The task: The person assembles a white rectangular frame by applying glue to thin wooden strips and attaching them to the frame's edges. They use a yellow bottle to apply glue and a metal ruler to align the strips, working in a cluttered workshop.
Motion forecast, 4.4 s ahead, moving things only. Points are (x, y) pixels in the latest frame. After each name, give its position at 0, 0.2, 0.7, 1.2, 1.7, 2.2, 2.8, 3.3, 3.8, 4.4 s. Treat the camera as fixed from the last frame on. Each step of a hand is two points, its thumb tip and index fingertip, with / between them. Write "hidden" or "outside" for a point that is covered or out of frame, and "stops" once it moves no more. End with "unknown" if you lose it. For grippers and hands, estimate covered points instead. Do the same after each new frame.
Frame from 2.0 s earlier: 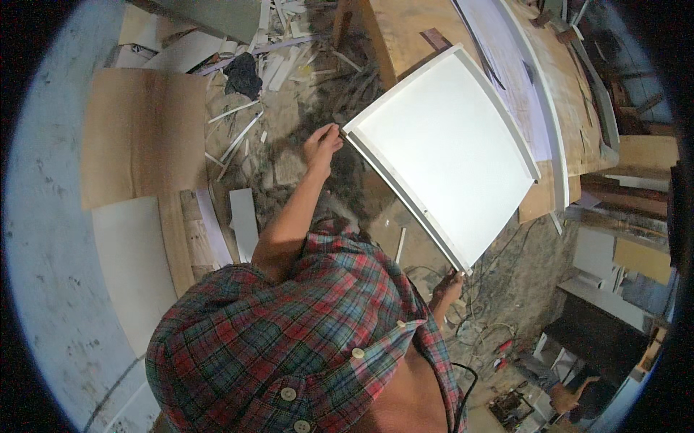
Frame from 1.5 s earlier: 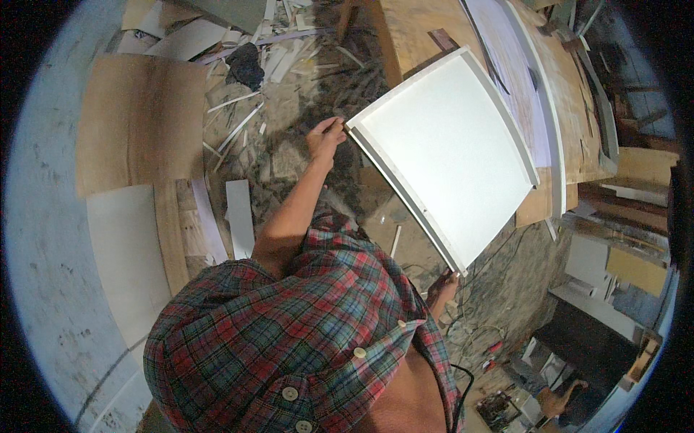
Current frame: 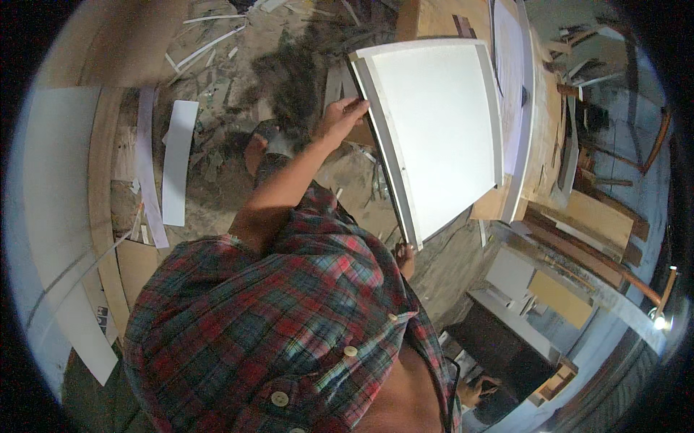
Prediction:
dark edge-banding strip: (378, 152) (373, 152) (369, 156) (365, 150) (361, 149) (357, 151) stops
left hand: (366, 105)/(364, 103) (366, 123)/(360, 119) (374, 149)/(369, 146) (385, 189)/(381, 184) (393, 212)/(390, 208) (396, 223)/(393, 219) (393, 217)/(391, 212) (389, 209)/(384, 204) (387, 210)/(384, 206) (391, 206)/(387, 197)
right hand: (409, 247)/(403, 245) (411, 241)/(404, 236) (407, 245)/(404, 239) (401, 240)/(403, 238) (401, 239)/(403, 238) (398, 240)/(399, 239) (402, 240)/(397, 239) (410, 244)/(400, 235) (390, 244)/(390, 239) (394, 226)/(390, 222)

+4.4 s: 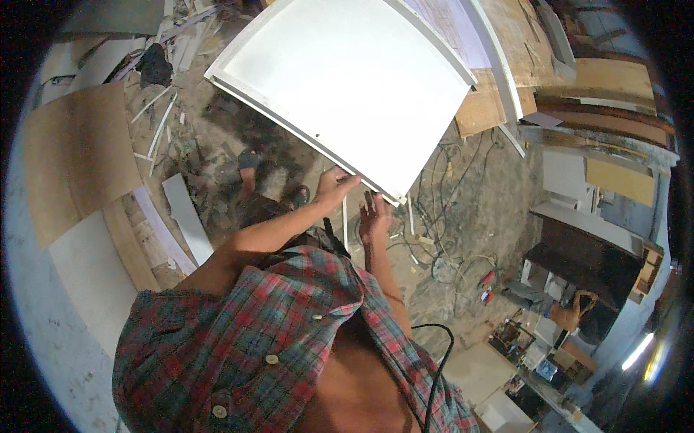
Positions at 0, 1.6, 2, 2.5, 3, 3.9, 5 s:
dark edge-banding strip: (299, 141) hidden hidden hidden hidden hidden (309, 118)
wooden sanding block: hidden outside outside outside outside (276, 121) (302, 160)
left hand: (360, 178)/(357, 170) (161, 70)/(166, 76) (217, 31)/(222, 27) outside outside (231, 80)/(239, 104) (302, 122)/(325, 133)
right hand: (381, 196)/(380, 192) (333, 176)/(341, 179) (294, 129)/(294, 136) (273, 133)/(271, 132) (266, 127)/(266, 129) (233, 141)/(265, 171) (334, 169)/(344, 177)

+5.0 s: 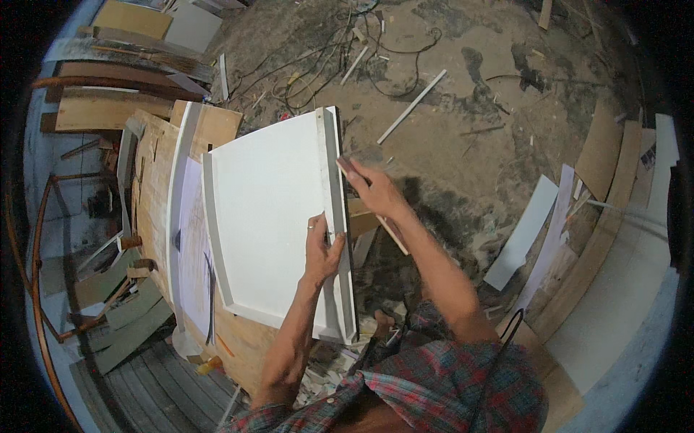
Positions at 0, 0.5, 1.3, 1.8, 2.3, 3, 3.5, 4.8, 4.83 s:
wooden sanding block: (372, 204) (364, 127) (381, 333) (378, 343) (389, 345) (314, 356) (269, 348) (264, 345) (264, 345)
left hand: (341, 234)/(333, 210) (340, 237)/(329, 211) (339, 220)/(326, 201) (336, 216)/(329, 202) (340, 251)/(327, 227) (290, 352)/(284, 343) (267, 360)/(263, 356) (231, 330)/(228, 325) (231, 331)/(228, 326)
right hand: (351, 176)/(354, 160) (341, 94)/(347, 88) (368, 329)/(365, 310) (366, 338)/(364, 319) (380, 341)/(379, 323) (294, 348)/(298, 322) (253, 341)/(260, 333) (382, 369)/(394, 358) (386, 367)/(398, 356)

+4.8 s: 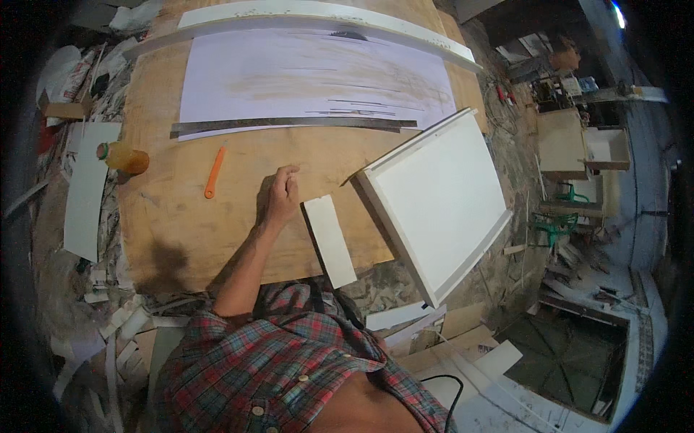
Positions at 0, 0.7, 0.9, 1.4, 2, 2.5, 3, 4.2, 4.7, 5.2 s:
dark edge-banding strip: (294, 122) (294, 122) (294, 122) (295, 115) (376, 183) (392, 318) (426, 345) (449, 305) (450, 270) (126, 290)
left hand: (292, 177)/(294, 168) (268, 164)/(261, 151) (255, 136)/(251, 107) (239, 132)/(245, 110) (268, 238)/(270, 227) (324, 332)/(332, 318) (380, 373)/(382, 356) (439, 336)/(438, 330) (446, 310)/(440, 308) (184, 327)/(202, 307)
right hand: (366, 335)/(365, 331) (354, 320)/(356, 317) (356, 320)/(358, 319) (353, 322)/(353, 320) (404, 285)/(416, 263) (434, 348)/(447, 336) (439, 346)/(454, 343) (431, 357)/(431, 345) (407, 372)/(391, 367) (326, 345)/(317, 330)

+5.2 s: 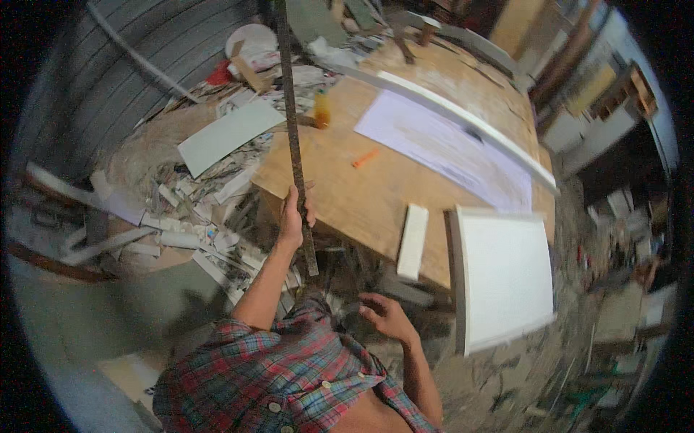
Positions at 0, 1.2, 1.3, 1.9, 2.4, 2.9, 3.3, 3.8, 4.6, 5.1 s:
dark edge-banding strip: (293, 135) (284, 56) (314, 46) (376, 41) (363, 40) (353, 37) (356, 40) (349, 43) (351, 49) (358, 50)
yellow glue bottle: (322, 109) (387, 80) (408, 73) (422, 87) (422, 99) (406, 121) (410, 110) (395, 125) (405, 82) (393, 119)
left hand: (296, 188)/(316, 193) (282, 65)/(299, 62) (307, 50)/(327, 50) (366, 29)/(388, 29) (352, 29)/(373, 28) (346, 29)/(368, 27) (344, 33)/(367, 31) (340, 34)/(361, 33) (340, 38)/(360, 38) (350, 41)/(371, 43)
right hand: (363, 309)/(364, 295) (393, 71)/(396, 63) (427, 71)/(435, 58) (427, 89)/(455, 86) (415, 98)/(452, 93) (392, 119)/(423, 106) (379, 114)/(410, 92) (367, 130)/(389, 105) (387, 98)/(430, 83) (372, 124)/(399, 107)

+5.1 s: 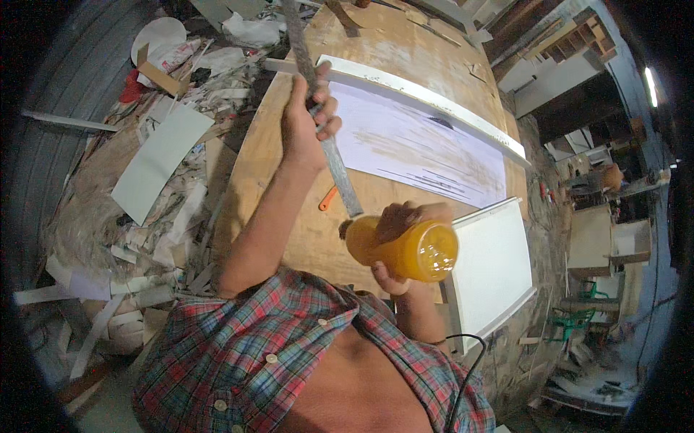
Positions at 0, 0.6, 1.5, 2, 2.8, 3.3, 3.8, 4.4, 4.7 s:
dark edge-banding strip: (311, 87) (297, 85) (291, 82) (261, 83) (308, 79) (318, 78) (309, 84) (302, 87) (287, 88)
yellow glue bottle: (401, 246) (393, 237) (433, 239) (416, 268) (417, 261) (429, 259) (438, 274) (441, 272) (437, 238)
left hand: (295, 75)/(330, 69) (280, 62)/(316, 56) (273, 61)/(304, 50) (245, 62)/(275, 48) (285, 39)/(335, 33) (298, 47)/(340, 39) (292, 48)/(331, 39) (283, 52)/(320, 42) (265, 52)/(303, 39)
right hand: (373, 257)/(409, 227) (355, 252)/(398, 219) (405, 279)/(461, 208) (370, 283)/(415, 246) (389, 303)/(442, 246) (391, 291)/(450, 228) (406, 307)/(465, 240) (414, 318)/(473, 247) (395, 270)/(457, 219)

